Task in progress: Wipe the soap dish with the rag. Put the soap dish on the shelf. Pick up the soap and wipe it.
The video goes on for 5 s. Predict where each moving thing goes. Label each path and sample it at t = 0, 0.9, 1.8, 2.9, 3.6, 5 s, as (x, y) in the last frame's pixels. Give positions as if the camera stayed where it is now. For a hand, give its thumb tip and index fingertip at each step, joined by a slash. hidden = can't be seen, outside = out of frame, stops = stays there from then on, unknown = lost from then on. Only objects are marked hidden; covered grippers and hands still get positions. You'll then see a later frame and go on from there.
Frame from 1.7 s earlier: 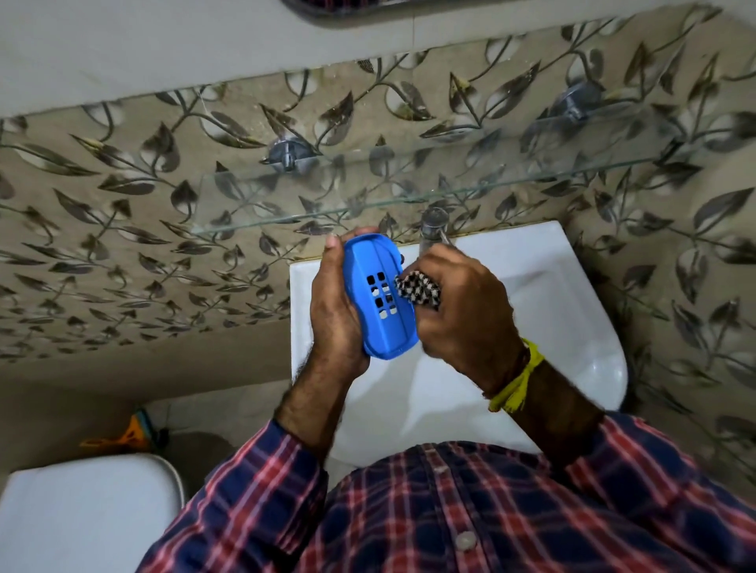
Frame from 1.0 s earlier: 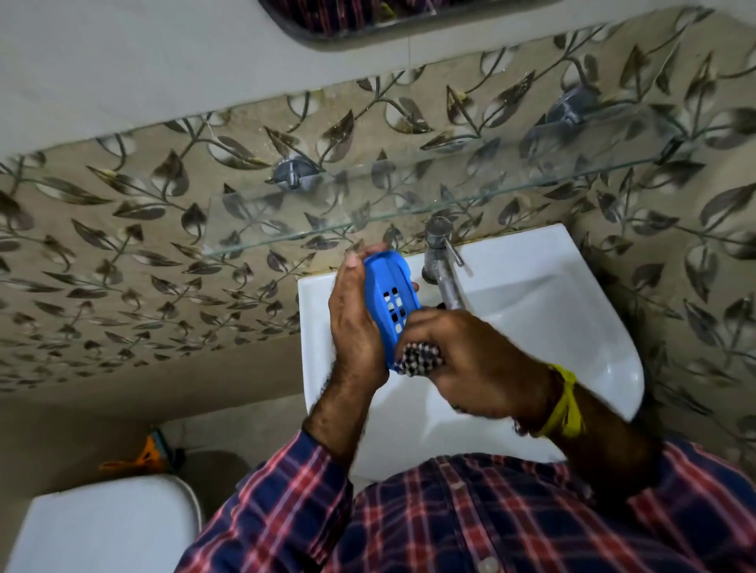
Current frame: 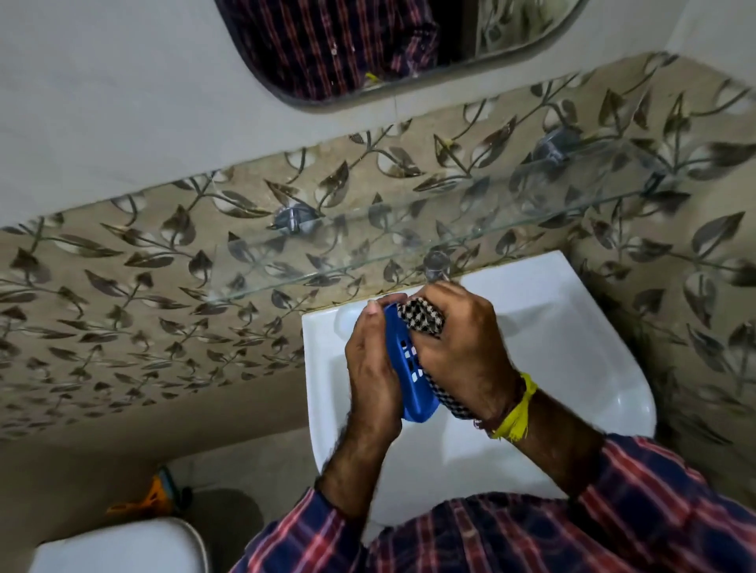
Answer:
blue soap dish: (409, 363) (411, 342) (381, 382) (400, 213) (396, 213) (390, 213)
black and white checkered rag: (425, 325) (454, 382) (488, 367) (489, 358) (489, 357) (470, 373)
white soap dish lid with printed design: (351, 321) (351, 321) (351, 321) hidden hidden (396, 346)
left hand: (374, 306)/(408, 303) (362, 314)/(404, 307) (364, 351)/(371, 349) (425, 191)/(355, 207) (426, 228)/(384, 217) (365, 356)/(372, 338)
right hand: (416, 321)/(418, 319) (423, 339)/(422, 329) (489, 328)/(490, 317) (487, 327)/(487, 322) (492, 326)/(488, 317) (464, 338)/(470, 327)

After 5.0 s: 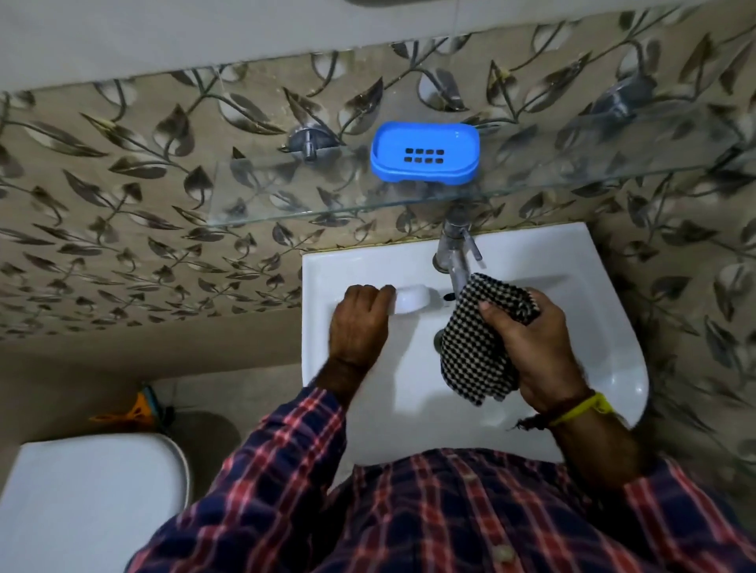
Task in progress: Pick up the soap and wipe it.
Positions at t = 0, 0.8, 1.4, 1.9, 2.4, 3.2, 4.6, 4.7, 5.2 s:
black and white checkered rag: (482, 339) (480, 341) (478, 353) (469, 368) (447, 376) (481, 360) (437, 375) (432, 389) (480, 364)
white soap dish lid with printed design: (404, 300) (425, 315) (446, 342) (437, 342) (432, 326) (444, 336) (420, 326) (417, 324) (443, 327)
left hand: (369, 306)/(379, 289) (403, 283)/(429, 281) (433, 298)/(468, 289) (419, 295)/(458, 288) (410, 287)/(450, 300) (480, 350)/(452, 274) (403, 260)/(455, 283) (402, 254)/(450, 284) (466, 392)/(433, 284)
right hand: (482, 303)/(490, 292) (449, 300)/(457, 295) (446, 309)/(449, 298) (439, 336)/(437, 333) (424, 377)/(427, 375) (447, 316)/(431, 311) (432, 371)/(417, 370) (422, 389)/(407, 381) (446, 333)/(462, 339)

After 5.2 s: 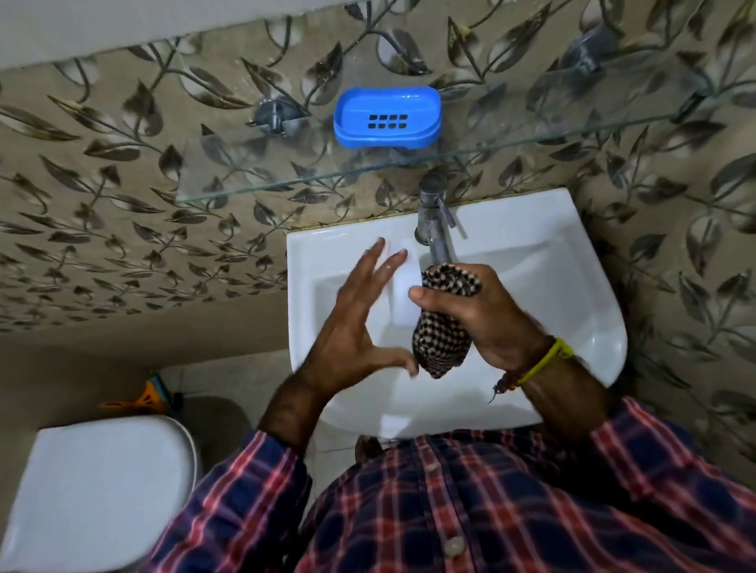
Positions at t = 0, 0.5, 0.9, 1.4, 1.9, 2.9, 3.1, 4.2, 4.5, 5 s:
black and white checkered rag: (443, 321) (440, 330) (444, 333) (433, 258) (390, 327) (406, 319) (414, 313) (425, 328) (448, 315) (417, 304)
white soap dish lid with printed design: (406, 287) (402, 296) (404, 302) (410, 302) (387, 289) (396, 276) (405, 277) (388, 298) (397, 315) (387, 309)
left hand: (430, 349)/(398, 248) (415, 331)/(420, 259) (428, 343)/(435, 253) (383, 254)/(429, 264) (344, 256)/(409, 261) (350, 245)/(415, 254) (357, 247)/(422, 254) (352, 257)/(387, 251) (393, 268)/(391, 270) (368, 241)/(393, 259)
right hand: (410, 294)/(424, 297) (412, 305)/(403, 300) (420, 328)/(411, 316) (419, 261)/(427, 261) (393, 325)/(359, 286) (419, 322)/(398, 309) (410, 311)/(417, 306) (407, 306)/(389, 300) (414, 286)/(403, 255) (425, 299)/(388, 277)

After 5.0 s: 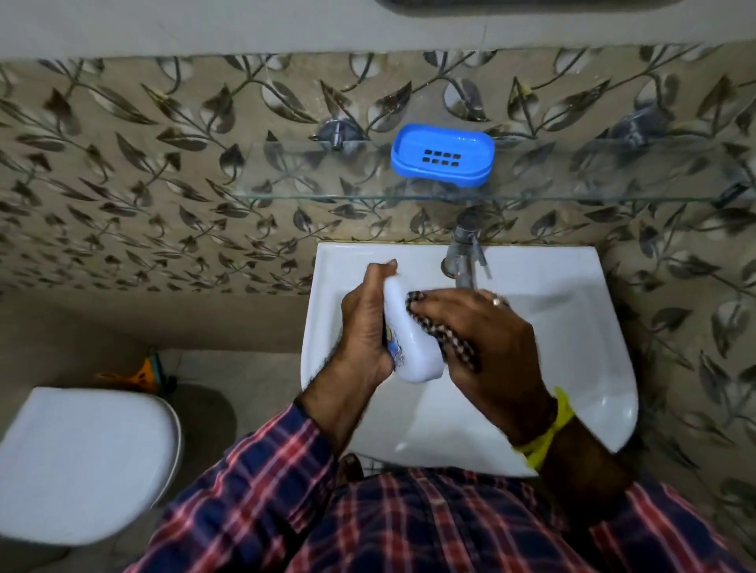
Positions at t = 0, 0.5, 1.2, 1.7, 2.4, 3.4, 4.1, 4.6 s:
black and white checkered rag: (444, 332) (417, 311) (430, 314) (432, 349) (466, 352) (457, 353) (431, 327) (461, 352)
white soap dish lid with printed design: (410, 332) (404, 343) (389, 322) (378, 307) (388, 318) (389, 315) (410, 343) (385, 344)
left hand: (406, 264)/(422, 285) (381, 280)/(398, 291) unknown
right hand: (452, 328)/(421, 301) (417, 309)/(389, 285) (429, 317)/(405, 290) (397, 338)/(410, 298) (458, 346)/(425, 323) (436, 312)/(439, 293) (402, 327)/(400, 309) (446, 342)/(423, 327)

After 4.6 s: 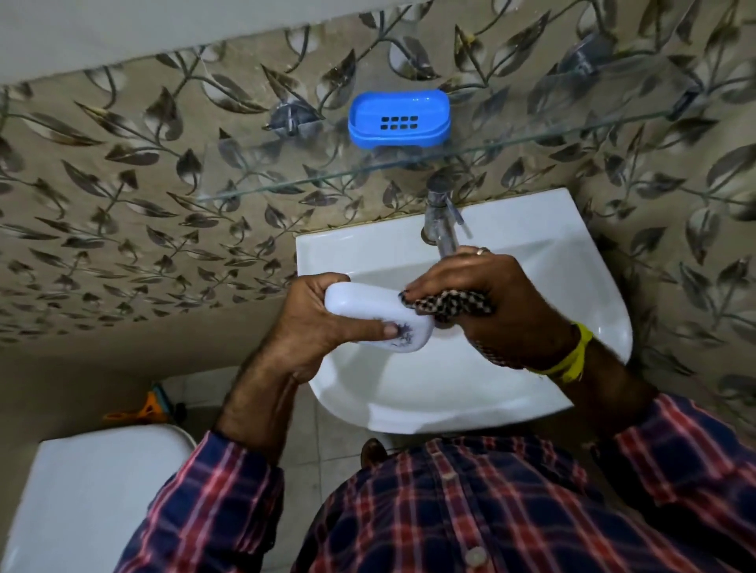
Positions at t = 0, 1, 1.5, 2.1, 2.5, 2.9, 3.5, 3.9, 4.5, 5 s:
black and white checkered rag: (454, 306) (455, 315) (469, 285) (473, 279) (464, 290) (426, 288) (424, 298) (429, 320) (431, 281) (433, 256)
white soap dish lid with printed design: (379, 315) (354, 300) (391, 289) (406, 298) (413, 296) (404, 296) (393, 274) (376, 260) (397, 279) (402, 283)
left hand: (393, 342)/(364, 316) (364, 314)/(352, 284) (377, 293)/(392, 289) (430, 273)/(430, 276) (359, 241)/(409, 246) (377, 236)/(415, 243) (356, 218)/(396, 218) (335, 209)/(381, 213) (357, 225)/(393, 219) (375, 229)/(405, 225)
right hand: (437, 300)/(412, 291) (420, 300)/(410, 282) (417, 273)/(415, 239) (428, 250)/(423, 230) (448, 249)/(437, 237) (423, 279)/(402, 256) (426, 291)/(404, 272) (431, 306)/(408, 289) (437, 277)/(409, 249) (428, 260)/(408, 226)

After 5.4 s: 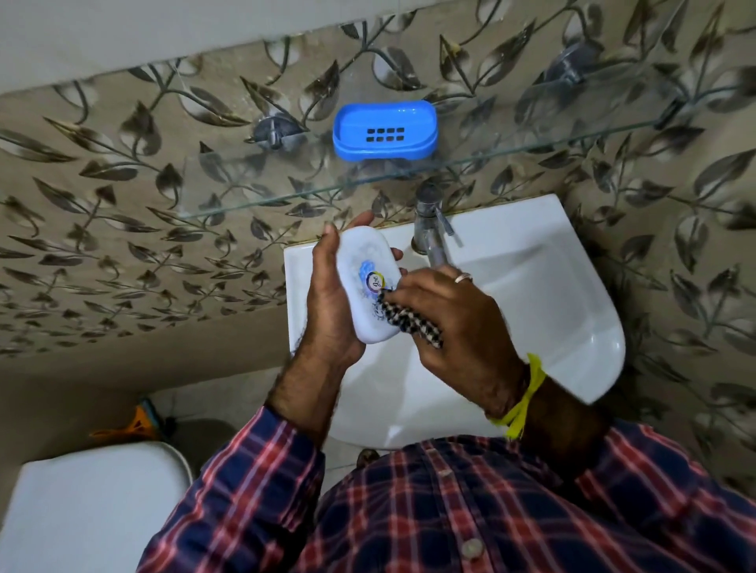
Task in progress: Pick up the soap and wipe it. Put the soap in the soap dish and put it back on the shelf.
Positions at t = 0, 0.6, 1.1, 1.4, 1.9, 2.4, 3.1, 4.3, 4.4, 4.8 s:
black and white checkered rag: (410, 321) (438, 312) (436, 306) (393, 310) (410, 375) (436, 301) (482, 345) (319, 261) stops
white soap dish lid with printed design: (370, 284) (370, 271) (387, 306) (393, 338) (366, 296) (394, 333) (368, 336) (340, 305) (360, 307) (386, 318)
left hand: (337, 230)/(378, 221) (333, 216)/(380, 211) (331, 251)/(394, 247) (319, 263)/(398, 269) (292, 248)/(371, 237) (388, 271)/(405, 286) (391, 333)/(375, 304) (314, 282)/(338, 272) (328, 285)/(352, 281) (400, 280)/(400, 287)
right hand: (419, 314)/(393, 294) (440, 304)/(416, 279) (426, 277)/(408, 248) (398, 298)/(363, 291) (418, 348)/(380, 342) (416, 278)/(402, 262) (483, 309)/(489, 315) (375, 272)/(373, 265) (384, 275)/(381, 268) (407, 187)/(410, 166)

